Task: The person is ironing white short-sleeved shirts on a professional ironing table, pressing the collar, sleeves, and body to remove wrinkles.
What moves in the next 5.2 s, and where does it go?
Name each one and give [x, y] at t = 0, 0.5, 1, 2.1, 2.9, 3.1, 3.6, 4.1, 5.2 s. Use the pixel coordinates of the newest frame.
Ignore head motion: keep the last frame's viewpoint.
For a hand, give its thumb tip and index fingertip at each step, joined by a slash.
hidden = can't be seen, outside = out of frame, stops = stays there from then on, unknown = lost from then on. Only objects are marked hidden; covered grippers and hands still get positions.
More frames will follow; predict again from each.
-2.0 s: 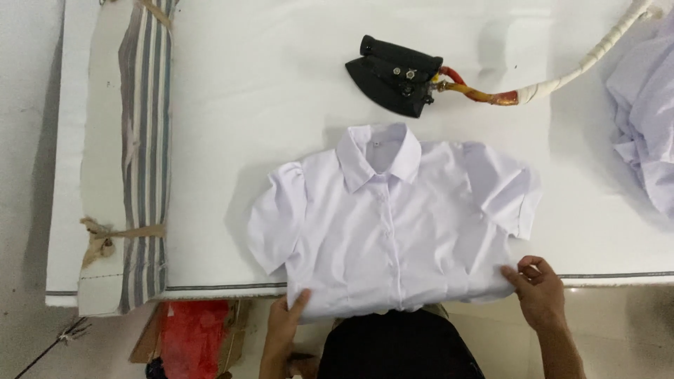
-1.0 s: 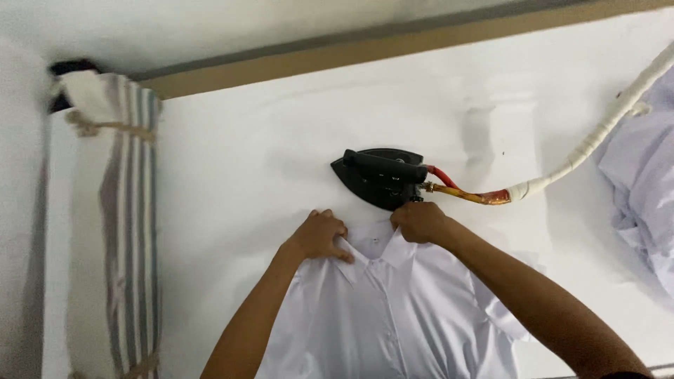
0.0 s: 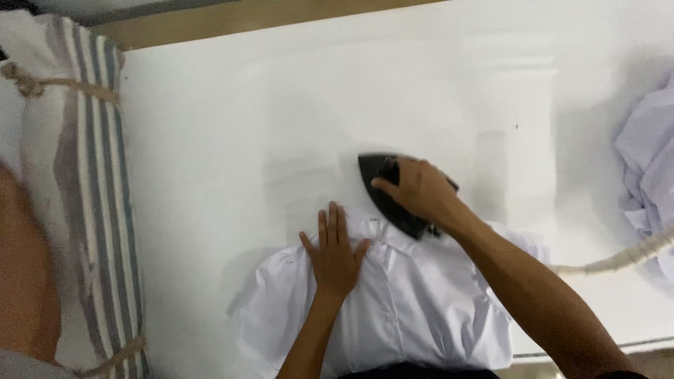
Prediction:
white short-sleeved shirt: [392, 305] [386, 312] [363, 305] [390, 306] [363, 240] [359, 239] [353, 222] [361, 229] [368, 234]
black steam iron with hose: [400, 193] [360, 229] [409, 284] [575, 244] [606, 225] [606, 225] [606, 225] [606, 225] [483, 271]
left hand: [370, 241]/[341, 212] [307, 253]/[283, 232] [375, 244]/[368, 238] [295, 251]/[281, 247] [235, 158]/[218, 151] [286, 155]/[259, 130] [467, 192]/[464, 176] [467, 176]/[457, 168] [432, 342]/[411, 320]
right hand: [374, 184]/[399, 180] [317, 232]/[343, 217] [397, 297]/[407, 273] [571, 210]/[589, 235] [454, 115]/[459, 100] [479, 164]/[483, 149] [476, 324]/[479, 302] [489, 326]/[486, 319] [464, 251]/[485, 247]

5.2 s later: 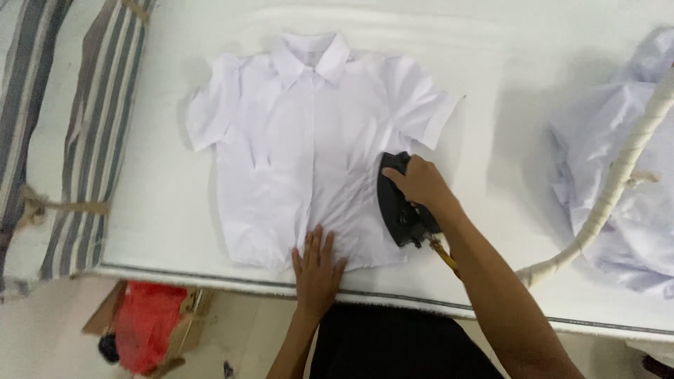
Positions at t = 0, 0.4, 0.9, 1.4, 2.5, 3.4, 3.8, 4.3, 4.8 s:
white short-sleeved shirt: [314, 153] [314, 154] [314, 151] [310, 152] [306, 151] [296, 153] [295, 143] [299, 141] [302, 143]
black steam iron with hose: [403, 200] [432, 246] [475, 212] [475, 212] [475, 212] [371, 217] [351, 218] [349, 223] [351, 251]
left hand: [346, 255]/[331, 229] [314, 262]/[304, 244] [271, 243]/[277, 239] [275, 228]/[277, 228] [343, 263]/[347, 252] [361, 144]/[363, 134] [367, 138]/[374, 116] [373, 139]/[375, 107] [374, 138]/[375, 107]
right hand: [385, 170]/[409, 178] [412, 219]/[435, 224] [339, 249]/[343, 234] [307, 251]/[310, 246] [387, 267]/[385, 256] [361, 190]/[377, 178] [336, 198]/[357, 194] [331, 205]/[349, 204] [325, 246]/[342, 245]

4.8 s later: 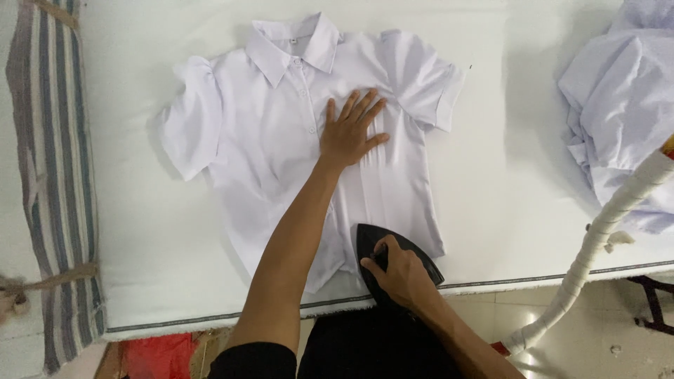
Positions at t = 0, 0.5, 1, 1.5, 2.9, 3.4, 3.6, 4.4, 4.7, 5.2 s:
white short-sleeved shirt: [311, 153] [315, 162] [312, 163] [305, 167] [304, 169] [302, 169] [286, 167] [296, 158] [278, 163] [297, 158]
black steam iron with hose: [395, 263] [390, 249] [374, 276] [361, 265] [343, 274] [306, 278] [282, 284] [253, 273] [247, 262] [218, 250]
left hand: [388, 135]/[384, 100] [352, 267]/[338, 249] [304, 256]/[304, 254] [302, 267]/[309, 262] [229, 288]/[212, 279] [217, 286]/[208, 282] [213, 289]/[203, 282] [185, 131]/[176, 119] [182, 203]/[189, 201] [215, 288]/[215, 291]
right hand: [364, 262]/[380, 256] [365, 231]/[380, 218] [339, 288]/[351, 269] [317, 251]/[339, 240] [314, 281]/[331, 252] [277, 308]/[291, 274] [250, 311]/[271, 282] [224, 305]/[241, 282] [223, 268]/[244, 248] [173, 249]/[199, 238]

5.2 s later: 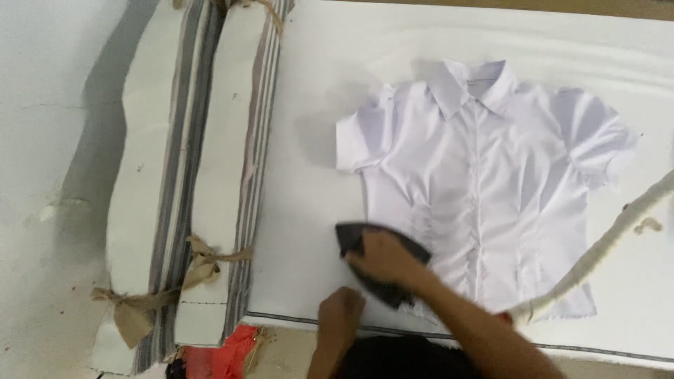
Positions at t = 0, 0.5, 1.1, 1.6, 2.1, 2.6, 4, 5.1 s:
white short-sleeved shirt: [474, 189] [489, 197] [482, 198] [497, 181] [493, 197] [495, 197] [495, 197] outside
black steam iron with hose: [381, 261] [428, 249] [427, 304] [480, 252] [482, 299] [568, 277] outside outside
left hand: [359, 296]/[356, 300] [421, 187]/[425, 182] [446, 195]/[450, 163] [480, 167]/[479, 153] [495, 180]/[490, 147] [415, 243]/[397, 227] unknown
right hand: [348, 252]/[364, 246] [414, 220]/[429, 234] [407, 294]/[426, 303] [476, 231]/[490, 245] [468, 290]/[479, 288] [570, 260]/[574, 262] outside outside

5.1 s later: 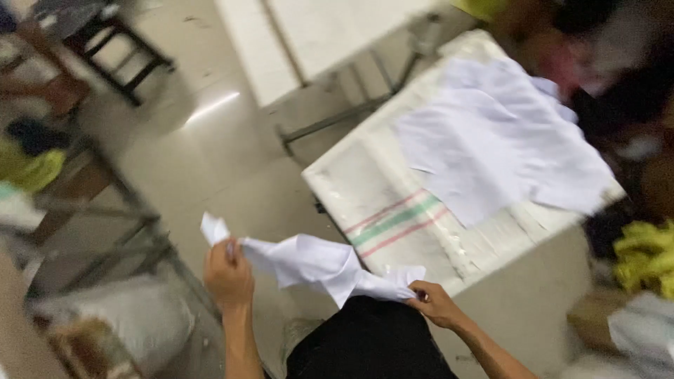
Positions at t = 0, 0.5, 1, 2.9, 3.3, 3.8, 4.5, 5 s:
white short-sleeved shirt: [321, 265] [582, 212] [582, 212] hidden hidden hidden hidden hidden
white short-sleeved shirt: hidden hidden hidden outside [70, 352] [62, 363] outside [36, 370]
left hand: [238, 248]/[235, 242] [565, 162]/[568, 124] [271, 263]/[257, 243] outside outside outside outside outside
right hand: [407, 303]/[408, 302] [600, 301]/[634, 310] [399, 258]/[398, 254] [102, 220]/[101, 220] [127, 265]/[114, 267] [70, 351]/[64, 348] outside [4, 325]/outside

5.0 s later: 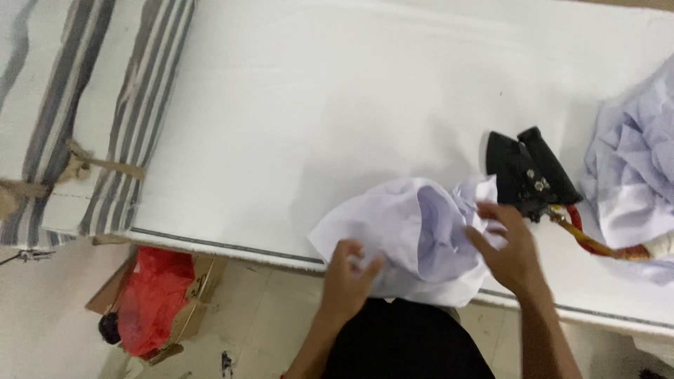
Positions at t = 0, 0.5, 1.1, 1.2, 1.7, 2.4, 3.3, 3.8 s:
white short-sleeved shirt: [413, 240] [403, 243] [414, 251] [410, 258] [403, 246] [412, 252] [416, 289] [393, 299]
left hand: [380, 259]/[363, 250] [329, 254]/[331, 249] [342, 233]/[376, 237] [338, 214]/[381, 222] [344, 256]/[330, 246] [336, 291]/[326, 296] [326, 347]/[321, 350] [276, 337]/[281, 338]
right hand: [469, 230]/[477, 206] [434, 241]/[424, 230] [452, 213]/[449, 212] [473, 210]/[446, 214] [418, 256]/[428, 238] [452, 273]/[459, 274] [452, 328]/[467, 339] [401, 338]/[407, 370]

